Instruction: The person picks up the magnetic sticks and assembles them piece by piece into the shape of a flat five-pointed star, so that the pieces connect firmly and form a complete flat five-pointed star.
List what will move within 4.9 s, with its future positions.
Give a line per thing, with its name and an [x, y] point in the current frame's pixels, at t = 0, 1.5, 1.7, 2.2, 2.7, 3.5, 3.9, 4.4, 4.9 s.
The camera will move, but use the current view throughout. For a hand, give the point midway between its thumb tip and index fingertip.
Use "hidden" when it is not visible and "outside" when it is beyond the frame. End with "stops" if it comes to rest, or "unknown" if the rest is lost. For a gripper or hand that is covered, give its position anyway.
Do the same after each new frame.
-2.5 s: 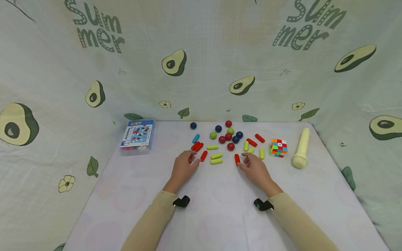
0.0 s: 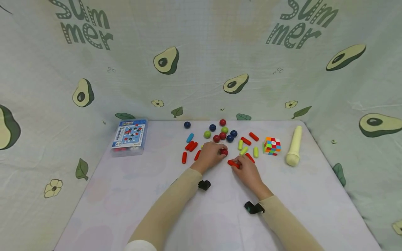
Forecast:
red magnetic ball: [224, 152] [224, 159] [224, 159] [223, 160] [223, 160] [223, 160] stops
left hand: [228, 153] [226, 160] [225, 159] [215, 159] [212, 162] [214, 165] [216, 167] [217, 168] [218, 164]
right hand: [234, 167] [230, 163] [230, 163] [229, 163] [228, 163] [225, 162] [224, 162] [224, 163] [227, 165]

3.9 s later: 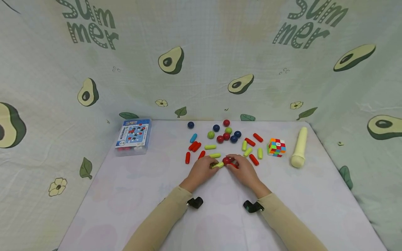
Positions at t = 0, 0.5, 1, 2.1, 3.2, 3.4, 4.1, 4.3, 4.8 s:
dark blue magnetic ball: [234, 139] [234, 139] [234, 139] [234, 139] [234, 139] [234, 139] [235, 151] [236, 155] [240, 163]
left hand: [220, 168] [221, 169] [222, 165] [226, 162] stops
right hand: [228, 163] [228, 164] [231, 166] [231, 165] [236, 140] [235, 141] [236, 153] [237, 157] [241, 165]

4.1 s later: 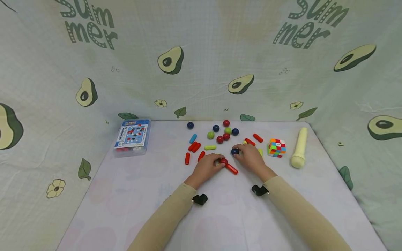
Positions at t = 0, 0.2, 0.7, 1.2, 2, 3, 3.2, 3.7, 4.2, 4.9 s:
dark blue magnetic ball: [235, 151] [237, 156] [240, 163] [241, 173] [239, 175] [239, 172] hidden hidden hidden hidden
left hand: [227, 163] [227, 163] [225, 162] [225, 162] [225, 162] [218, 173] [218, 173] [218, 172] stops
right hand: [236, 153] [237, 158] [241, 166] [243, 176] [241, 178] [230, 167] [226, 165] [224, 162] stops

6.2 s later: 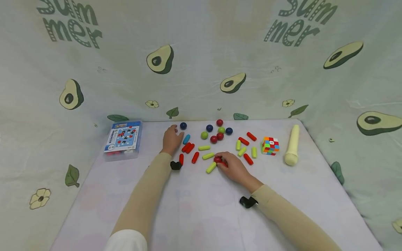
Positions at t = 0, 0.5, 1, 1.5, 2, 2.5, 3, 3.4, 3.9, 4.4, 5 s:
dark blue magnetic ball: [183, 125] [183, 126] [180, 128] [174, 135] [170, 143] [171, 157] [176, 165] [186, 173] [203, 175] stops
left hand: [180, 129] [183, 124] [180, 128] [175, 134] [172, 143] [173, 157] [178, 167] [188, 175] [204, 177] stops
right hand: [218, 161] [217, 162] [217, 161] [218, 162] [218, 162] [218, 162] [218, 162] [218, 162] [219, 161] [218, 161] [227, 170]

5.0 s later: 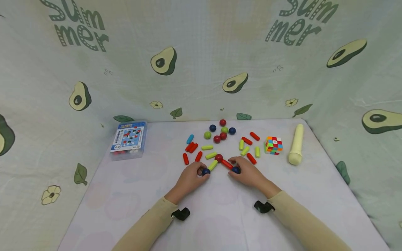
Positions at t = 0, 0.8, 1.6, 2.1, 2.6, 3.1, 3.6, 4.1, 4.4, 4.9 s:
red magnetic stick: [251, 158] [251, 158] [251, 158] [251, 158] [251, 157] [249, 161] [247, 171] [240, 179] [237, 180] [236, 179]
right hand: [230, 169] [233, 172] [232, 170] [233, 163] [248, 156] [249, 163] [246, 173] [242, 182] stops

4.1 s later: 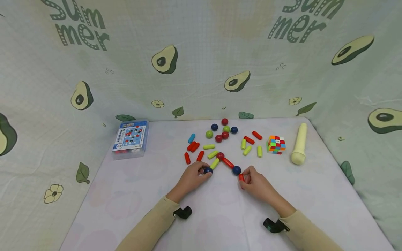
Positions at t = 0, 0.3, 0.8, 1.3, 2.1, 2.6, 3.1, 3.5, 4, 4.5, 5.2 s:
red magnetic stick: [200, 156] [200, 156] [200, 156] [200, 156] [200, 156] [200, 156] [200, 155] [199, 158] [201, 165] [205, 171] [208, 174]
left hand: [211, 173] [211, 173] [211, 173] [211, 173] [205, 166] [201, 157] [201, 156] [202, 159] [203, 166] [207, 173] [210, 173]
right hand: [244, 182] [243, 181] [242, 182] [241, 180] [240, 171] [239, 171] [240, 171] [239, 171] [240, 169] stops

